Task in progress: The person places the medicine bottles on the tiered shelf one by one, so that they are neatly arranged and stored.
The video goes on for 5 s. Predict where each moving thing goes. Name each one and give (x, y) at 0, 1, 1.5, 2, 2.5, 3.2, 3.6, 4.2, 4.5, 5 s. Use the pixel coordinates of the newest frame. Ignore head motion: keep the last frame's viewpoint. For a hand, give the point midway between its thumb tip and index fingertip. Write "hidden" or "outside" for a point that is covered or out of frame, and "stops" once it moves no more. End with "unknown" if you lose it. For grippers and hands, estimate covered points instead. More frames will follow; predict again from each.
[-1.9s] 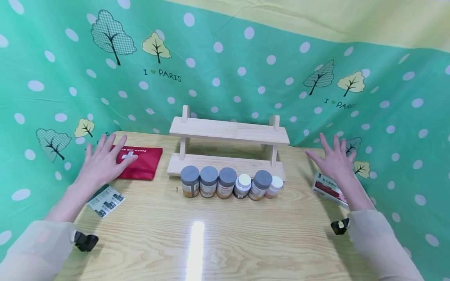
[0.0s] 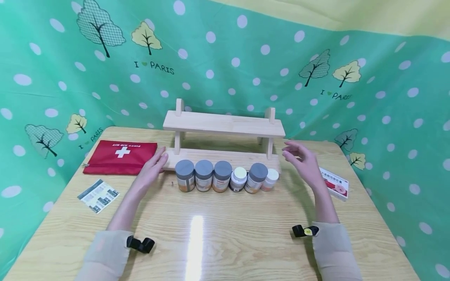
small white bottle with orange label: (270, 180) (270, 180) (270, 179) (271, 178) (277, 173) (281, 156) (276, 143) (265, 123) (258, 116) (238, 107)
right hand: (283, 148) (269, 172) (267, 177) (268, 177) (277, 171) (282, 152) (277, 139) (264, 115) (256, 108) (236, 99)

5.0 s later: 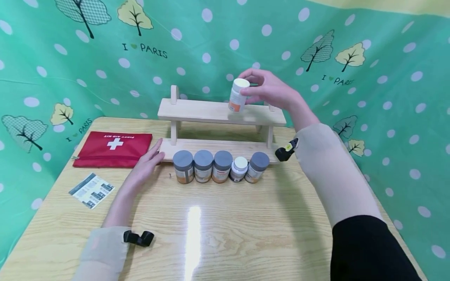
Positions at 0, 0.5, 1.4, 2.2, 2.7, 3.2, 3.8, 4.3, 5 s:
small white bottle with orange label: (238, 94) (221, 90) (198, 93) (193, 96) stops
right hand: (236, 86) (216, 80) (192, 82) (186, 86) (187, 88) (191, 90) (214, 97) (232, 101) (249, 114)

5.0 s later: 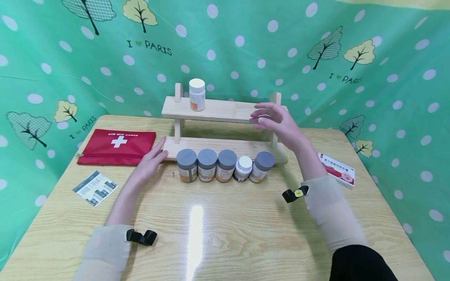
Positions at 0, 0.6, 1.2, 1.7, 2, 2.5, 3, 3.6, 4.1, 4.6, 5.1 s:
gray-capped bottle with yellow-orange label: (262, 167) (262, 167) (262, 167) (262, 167) (262, 167) (263, 168) (264, 167) (269, 161) (270, 156) (273, 146) (269, 129)
right hand: (254, 113) (261, 145) (263, 158) (260, 163) (259, 165) (260, 165) (262, 163) (267, 157) (268, 151) (270, 141) (266, 122)

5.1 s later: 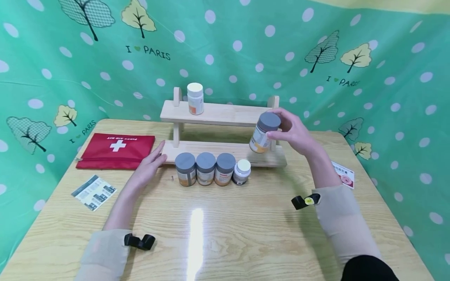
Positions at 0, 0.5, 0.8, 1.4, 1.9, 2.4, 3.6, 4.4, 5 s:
gray-capped bottle with yellow-orange label: (265, 132) (256, 116) (249, 108) (237, 96) (232, 94) (229, 96) stops
right hand: (264, 125) (255, 107) (248, 98) (234, 84) (228, 81) (225, 83) (224, 85) (242, 81) (265, 98)

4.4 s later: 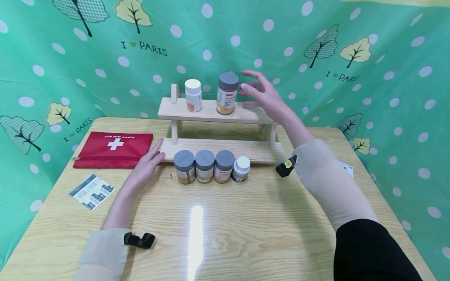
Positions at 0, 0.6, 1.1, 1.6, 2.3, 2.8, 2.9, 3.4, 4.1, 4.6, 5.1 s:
right hand: (240, 77) (265, 94) (259, 124) (249, 142) (242, 157) (239, 163) (239, 163) (239, 163) (239, 163) (240, 163) (244, 160)

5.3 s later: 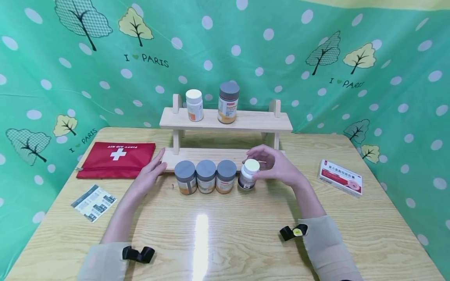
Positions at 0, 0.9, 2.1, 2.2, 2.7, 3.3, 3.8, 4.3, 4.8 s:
small white bottle with dark label: (249, 173) (256, 162) (263, 143) (263, 142) (264, 127) (263, 112) stops
right hand: (248, 165) (256, 155) (265, 135) (265, 133) (266, 116) (265, 100) (264, 98) stops

